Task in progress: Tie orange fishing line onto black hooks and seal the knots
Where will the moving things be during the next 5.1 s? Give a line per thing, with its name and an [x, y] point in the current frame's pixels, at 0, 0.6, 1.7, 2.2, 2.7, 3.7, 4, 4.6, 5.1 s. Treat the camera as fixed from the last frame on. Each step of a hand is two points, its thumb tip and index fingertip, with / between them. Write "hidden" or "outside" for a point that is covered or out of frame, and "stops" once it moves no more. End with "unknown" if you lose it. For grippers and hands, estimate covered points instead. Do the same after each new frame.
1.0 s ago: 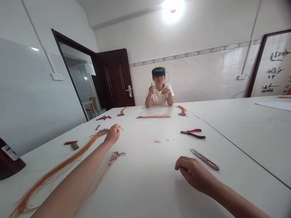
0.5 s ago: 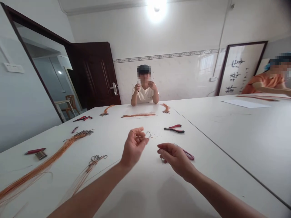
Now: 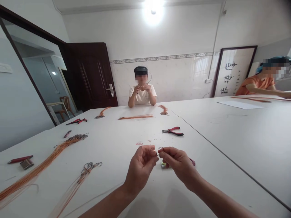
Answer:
green lighter: [165, 165] hidden [167, 158] [169, 160] [167, 160] stops
black hook with orange line: [160, 150] [160, 150] [155, 145] [156, 144] [156, 145] [159, 148] stops
left hand: [157, 156]/[155, 149] [157, 155]/[153, 150] [151, 150]/[149, 146] [152, 150]/[149, 147] [152, 151]/[150, 150] [155, 153]/[152, 150] stops
right hand: [162, 151]/[157, 152] [161, 157]/[160, 162] [169, 160]/[168, 162] [165, 148]/[163, 159] [165, 148]/[165, 166] [164, 153]/[169, 168] [164, 153]/[168, 167] stops

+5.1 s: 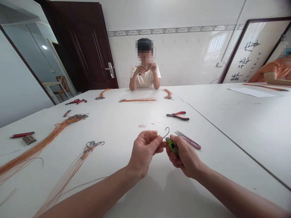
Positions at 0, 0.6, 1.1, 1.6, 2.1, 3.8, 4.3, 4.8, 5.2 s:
green lighter: [172, 145] [171, 141] [175, 152] stops
black hook with orange line: [167, 131] [165, 131] [165, 132] [166, 134] [166, 136] hidden [237, 121] [241, 124] hidden
left hand: [162, 138]/[157, 134] [159, 136]/[156, 134] [159, 137]/[156, 135] [160, 138]/[158, 136] [163, 143]/[160, 140] [183, 181]/[186, 185] unknown
right hand: [170, 137]/[172, 151] [168, 141]/[175, 149] [165, 144]/[162, 144] [169, 136]/[168, 140] [170, 136]/[169, 142] unknown

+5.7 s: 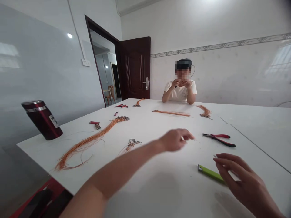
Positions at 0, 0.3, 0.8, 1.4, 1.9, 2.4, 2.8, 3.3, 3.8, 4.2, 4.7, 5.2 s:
green lighter: [211, 174] [211, 174] [211, 174] [211, 174] [211, 174] [211, 174] [211, 174] [211, 174] [211, 174] [209, 164] [210, 159] [226, 164]
black hook with orange line: hidden hidden [142, 141] [147, 121] [219, 153] [210, 156] [211, 159] [212, 160] [208, 152] [202, 145] [203, 146] [207, 150]
left hand: [182, 142]/[192, 140] [139, 137]/[143, 135] [138, 142]/[143, 138] [148, 124]/[148, 120] [223, 157]/[215, 147] [216, 162]/[207, 151] [222, 167]/[209, 154] [219, 167]/[207, 155] [210, 158]/[202, 149] [202, 150]/[196, 143] [204, 150]/[198, 144] [208, 154]/[203, 150]
right hand: [218, 168]/[214, 163] [220, 165]/[216, 162] [219, 165]/[215, 163] [217, 163]/[210, 160] [223, 159]/[215, 153] [216, 160]/[209, 162] [215, 163]/[214, 171] [215, 166]/[215, 173] [218, 162]/[216, 166] [216, 169]/[207, 167] [218, 165]/[210, 164] [217, 162]/[211, 157]

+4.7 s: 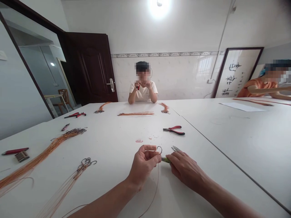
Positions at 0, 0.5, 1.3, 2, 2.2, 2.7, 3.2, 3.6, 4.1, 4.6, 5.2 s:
green lighter: [168, 160] [180, 161] [185, 162] [180, 164] [180, 168] [179, 168] [180, 166] [178, 167] [174, 166] [176, 171] [176, 171]
black hook with orange line: [160, 150] [163, 154] [170, 156] [167, 153] [169, 154] [170, 156] [170, 155] [170, 155] [168, 155] stops
left hand: [160, 155]/[156, 149] [163, 158]/[159, 154] [167, 161]/[162, 154] [164, 157]/[159, 150] [166, 159]/[160, 151] [168, 161]/[162, 151] [167, 161]/[162, 151] [168, 161]/[161, 151] [166, 160]/[161, 152] stops
right hand: [174, 163]/[169, 164] [172, 162]/[168, 158] [173, 161]/[174, 169] [179, 153]/[179, 171] [176, 154]/[183, 174] [176, 157]/[184, 176] [178, 155]/[183, 173] [176, 154]/[181, 175] [170, 170]/[173, 172] [170, 166]/[167, 164] [173, 159]/[170, 163]

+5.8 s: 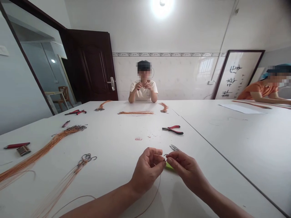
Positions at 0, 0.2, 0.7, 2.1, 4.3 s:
black hook with orange line: [166, 157] [166, 158] [165, 157] [152, 141] hidden
left hand: [166, 161]/[162, 154] [165, 161]/[162, 154] [166, 161]/[162, 154] [149, 137]/[144, 132] outside
right hand: [169, 159]/[167, 162] [170, 157]/[170, 162] [170, 157]/[168, 158] [166, 163]/[161, 166] unknown

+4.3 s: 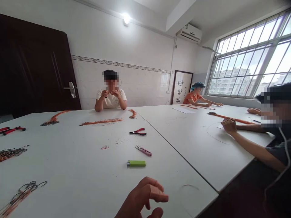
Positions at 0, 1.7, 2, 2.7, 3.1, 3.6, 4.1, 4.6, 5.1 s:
black hook with orange line: hidden hidden hidden hidden [36, 195] [62, 163] [99, 160] [130, 157] [130, 154]

